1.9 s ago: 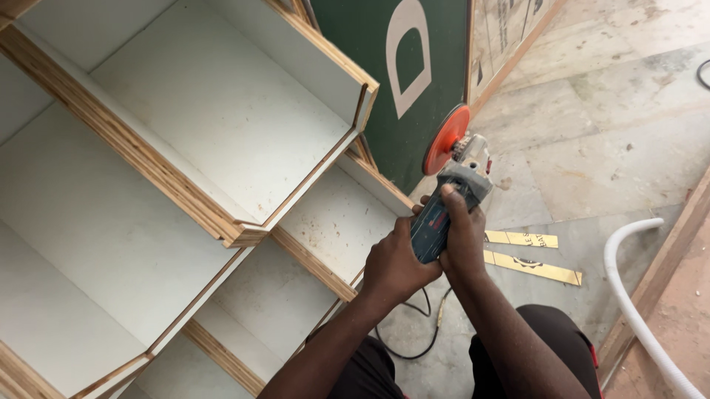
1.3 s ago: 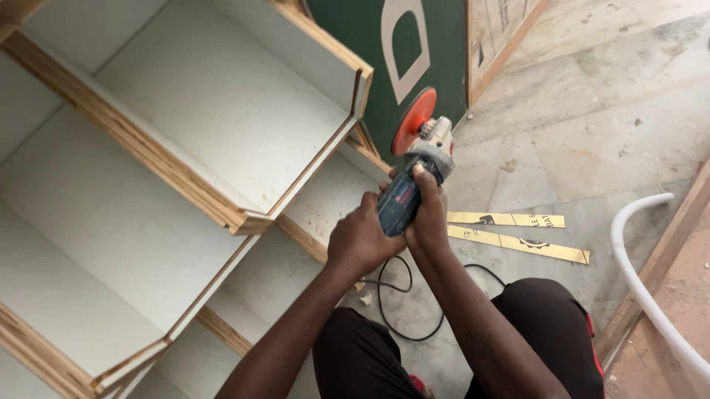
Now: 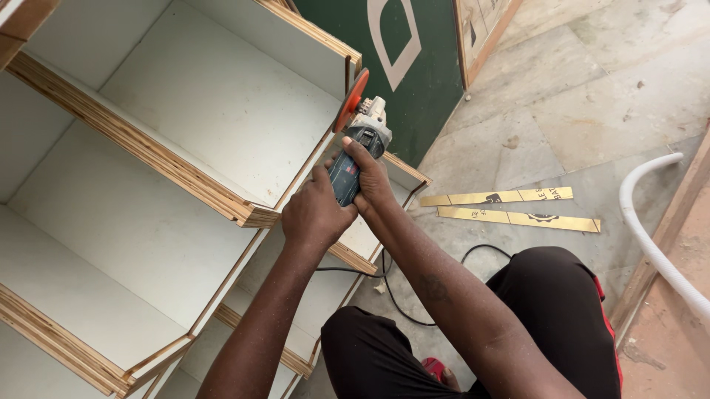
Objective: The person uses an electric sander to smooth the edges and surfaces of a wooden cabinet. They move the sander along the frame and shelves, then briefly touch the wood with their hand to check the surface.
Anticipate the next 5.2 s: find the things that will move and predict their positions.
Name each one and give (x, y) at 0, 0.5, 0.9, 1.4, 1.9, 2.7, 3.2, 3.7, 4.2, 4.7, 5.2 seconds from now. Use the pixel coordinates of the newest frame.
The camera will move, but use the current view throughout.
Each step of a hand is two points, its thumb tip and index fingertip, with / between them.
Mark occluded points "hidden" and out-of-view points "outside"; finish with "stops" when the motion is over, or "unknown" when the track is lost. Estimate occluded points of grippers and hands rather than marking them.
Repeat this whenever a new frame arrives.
blue angle grinder with orange sanding disc: (361, 144) (346, 139) (345, 132) (352, 135) (395, 151) (466, 162) (458, 198) stops
left hand: (356, 210)/(321, 175) (345, 210)/(305, 171) (341, 205)/(303, 170) (347, 204)/(310, 166) (387, 213)/(351, 179) (447, 224)/(420, 186) (425, 241)/(405, 223) (319, 79)/(307, 26) (306, 90)/(304, 62) (312, 94)/(309, 68) (319, 96)/(316, 65)
right hand: (347, 143)/(345, 149) (331, 139)/(331, 143) (329, 132)/(328, 137) (335, 134)/(335, 137) (391, 142)/(381, 150) (454, 157)/(453, 154) (454, 182)/(453, 183) (455, 189)/(453, 191) (456, 185)/(454, 191) (453, 187)/(451, 194) (452, 184)/(448, 192)

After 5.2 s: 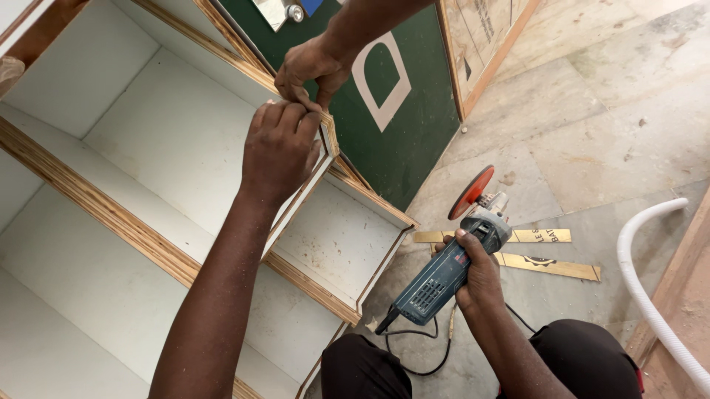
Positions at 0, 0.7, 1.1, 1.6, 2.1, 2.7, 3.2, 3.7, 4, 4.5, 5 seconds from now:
blue angle grinder with orange sanding disc: (463, 248) (457, 252) (458, 249) (462, 251) (464, 248) (465, 248) (464, 247) (462, 254) (469, 271) (473, 269) (472, 297)
left hand: (317, 144)/(314, 115) (321, 141)/(318, 116) (325, 143)/(322, 112) (316, 139)/(317, 120) (318, 135)/(321, 117) (318, 126)/(318, 116) (314, 132)/(325, 129) (331, 131)/(329, 127) (358, 167)/(354, 172) (268, 325)/(252, 331) (275, 371)/(256, 351)
right hand: (459, 234)/(455, 238) (455, 239)/(450, 241) (455, 236)/(452, 237) (459, 239)/(455, 239) (460, 237)/(455, 240) (461, 236)/(454, 241) (461, 235)/(456, 238) (463, 237)/(459, 239) (466, 252)/(467, 250) (468, 251)/(472, 250) (473, 285)/(457, 282)

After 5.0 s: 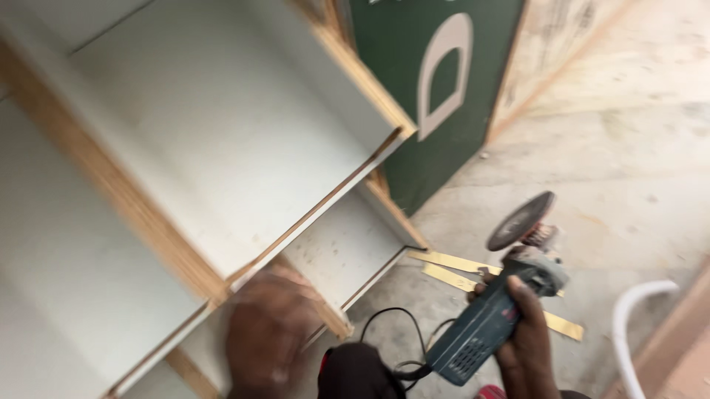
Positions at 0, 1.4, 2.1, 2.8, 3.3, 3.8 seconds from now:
blue angle grinder with orange sanding disc: (506, 297) outside outside (607, 56) (576, 59) (601, 44)
left hand: (330, 317)/(314, 291) outside outside (655, 96)/(589, 78) (637, 71)/(572, 87) (706, 125)/(645, 123)
right hand: (514, 286)/(489, 281) outside outside (601, 62)/(593, 68) (574, 70)/(559, 74) (591, 52)/(584, 56)

